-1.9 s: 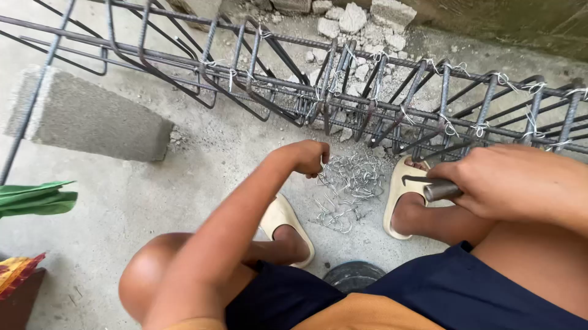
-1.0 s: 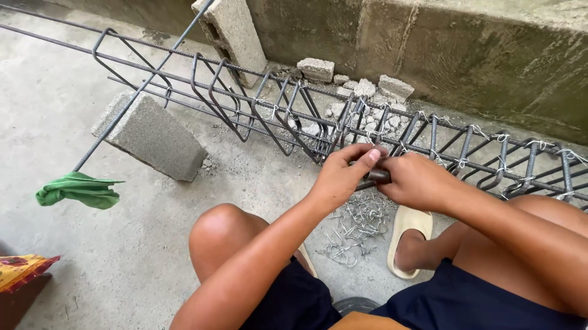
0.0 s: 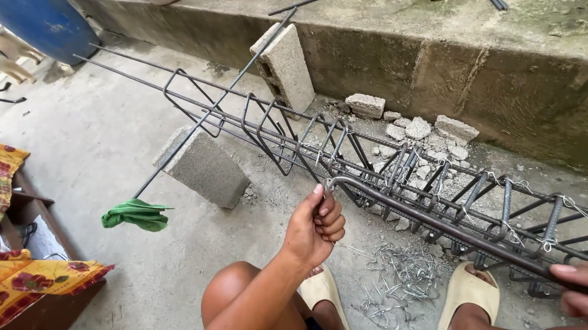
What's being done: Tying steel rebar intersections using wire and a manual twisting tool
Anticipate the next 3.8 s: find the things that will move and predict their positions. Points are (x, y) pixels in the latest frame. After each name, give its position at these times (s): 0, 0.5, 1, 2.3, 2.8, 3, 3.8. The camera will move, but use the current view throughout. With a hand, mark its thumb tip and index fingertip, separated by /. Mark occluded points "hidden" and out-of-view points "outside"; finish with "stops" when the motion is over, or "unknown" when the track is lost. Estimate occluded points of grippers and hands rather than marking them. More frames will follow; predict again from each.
T-handled steel hook twisting tool: (464, 236) (456, 243) (455, 245) (513, 263) (457, 291) (449, 292) (514, 236)
short piece of silver tie wire: (329, 191) (332, 196) (329, 198) (384, 268) (357, 224) (353, 220) (381, 228)
left hand: (317, 188)/(317, 215) (319, 190)/(323, 218) (319, 194)/(320, 221) (385, 270)/(359, 279) (362, 234)/(346, 244) (357, 229)/(341, 236) (423, 298)/(423, 292)
right hand: (567, 296)/(552, 267) (550, 305)/(539, 283) (542, 292)/(537, 273) (579, 261)/outside outside/(499, 327) outside/(462, 305) (488, 264)/(466, 250)

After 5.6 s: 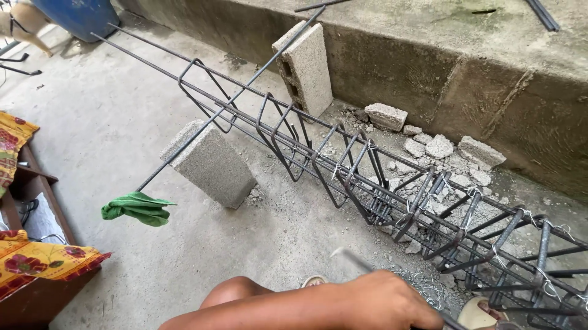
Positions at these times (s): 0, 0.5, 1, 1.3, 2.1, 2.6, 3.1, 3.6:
T-handled steel hook twisting tool: hidden hidden (473, 305) (482, 270) (496, 267) (492, 262) (472, 277) (454, 288)
short piece of silver tie wire: hidden hidden outside (458, 287) (472, 290) (471, 287) (453, 247) (455, 234)
left hand: (414, 324)/outside outside/(405, 325) outside (448, 280)/(447, 313) (450, 291)/(467, 296) (448, 290)/(468, 303) (435, 250)/(443, 234) (441, 222)/(446, 210)

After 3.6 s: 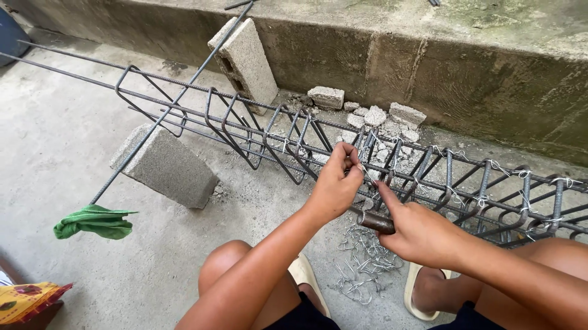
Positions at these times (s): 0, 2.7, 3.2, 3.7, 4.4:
T-handled steel hook twisting tool: (375, 218) (442, 206) (394, 240) (352, 206) (363, 207)
short piece of silver tie wire: (367, 176) (421, 240) hidden hidden hidden
left hand: (357, 170)/(357, 159) (390, 242)/(397, 241) (384, 225)/(395, 215) (368, 206)/(371, 215) (375, 234)/(368, 237)
right hand: (386, 237)/(381, 187) (436, 224)/(422, 216) (406, 251)/(399, 237) (429, 159)/(414, 172) (388, 228)/(401, 250)

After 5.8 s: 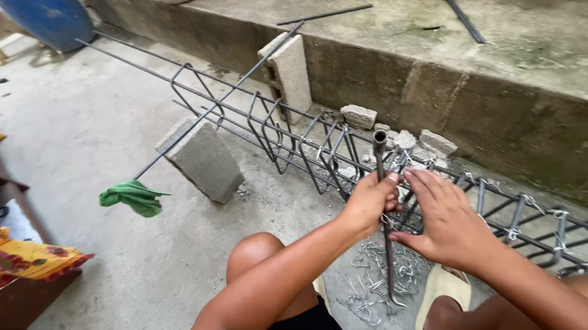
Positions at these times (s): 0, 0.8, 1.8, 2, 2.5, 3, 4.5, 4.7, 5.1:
T-handled steel hook twisting tool: (383, 202) (382, 202) (399, 225) (408, 222) (409, 220) (426, 191) (430, 272) (434, 276) (441, 289)
short piece of silver tie wire: (397, 197) (402, 187) (374, 195) (380, 188) (395, 192) (396, 195) (310, 121) hidden hidden
left hand: (395, 177)/(400, 181) (392, 178)/(402, 178) (371, 196)/(379, 190) (366, 182)/(378, 182) (389, 196)/(403, 187) (396, 194)/(396, 199) (304, 123)/(299, 127) (305, 123)/(299, 127) (303, 118)/(299, 119)
right hand: (392, 234)/(411, 171) (405, 216)/(411, 179) (411, 232)/(412, 225) (410, 216)/(414, 203) (416, 224)/(413, 221) (430, 205)/(431, 204) (446, 280)/(444, 280) (449, 281)/(449, 283) (456, 294)/(455, 293)

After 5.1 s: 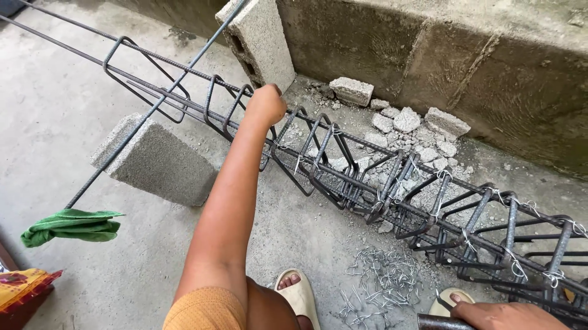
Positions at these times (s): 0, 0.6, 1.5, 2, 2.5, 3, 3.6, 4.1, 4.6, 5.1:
T-handled steel hook twisting tool: (447, 315) (455, 309) (468, 298) (468, 308) (458, 258) (441, 198) (359, 115) (345, 111) (341, 109) (337, 106)
left hand: (280, 101)/(275, 101) (288, 99)/(293, 96) (292, 124)/(277, 106) (288, 113)/(276, 108) (287, 105)/(279, 103) (282, 109)/(281, 95) (282, 95)/(283, 93) (280, 97)/(280, 97) stops
right hand: (465, 325)/(463, 321) (459, 322)/(471, 320) (480, 318)/(485, 310) (477, 327)/(479, 316) (530, 304)/(511, 268) (476, 212)/(461, 194) (381, 115)/(374, 111) (361, 116)/(360, 113) (354, 110)/(352, 101) (346, 109)/(345, 101)

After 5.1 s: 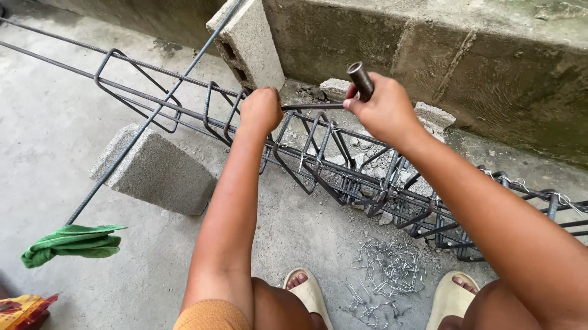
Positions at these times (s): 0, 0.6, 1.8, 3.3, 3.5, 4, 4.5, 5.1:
T-handled steel hook twisting tool: (338, 105) (330, 123) (413, 122) (297, 80) (294, 81) (296, 79) (292, 83) (379, 84)
short piece of silver tie wire: hidden (288, 100) (290, 100) (300, 102) (300, 100) (298, 97) stops
left hand: (278, 104)/(273, 104) (284, 101)/(281, 99) (296, 109)/(295, 100) (304, 107)/(305, 100) (303, 100)/(308, 95) (302, 98)/(306, 90) (301, 94)/(304, 88) (293, 88)/(298, 85)
right hand: (347, 107)/(345, 99) (349, 136)/(347, 125) (440, 132)/(439, 126) (298, 105)/(300, 99) (299, 101)/(302, 94) (300, 101)/(304, 97) (304, 109)/(303, 105) (391, 86)/(388, 81)

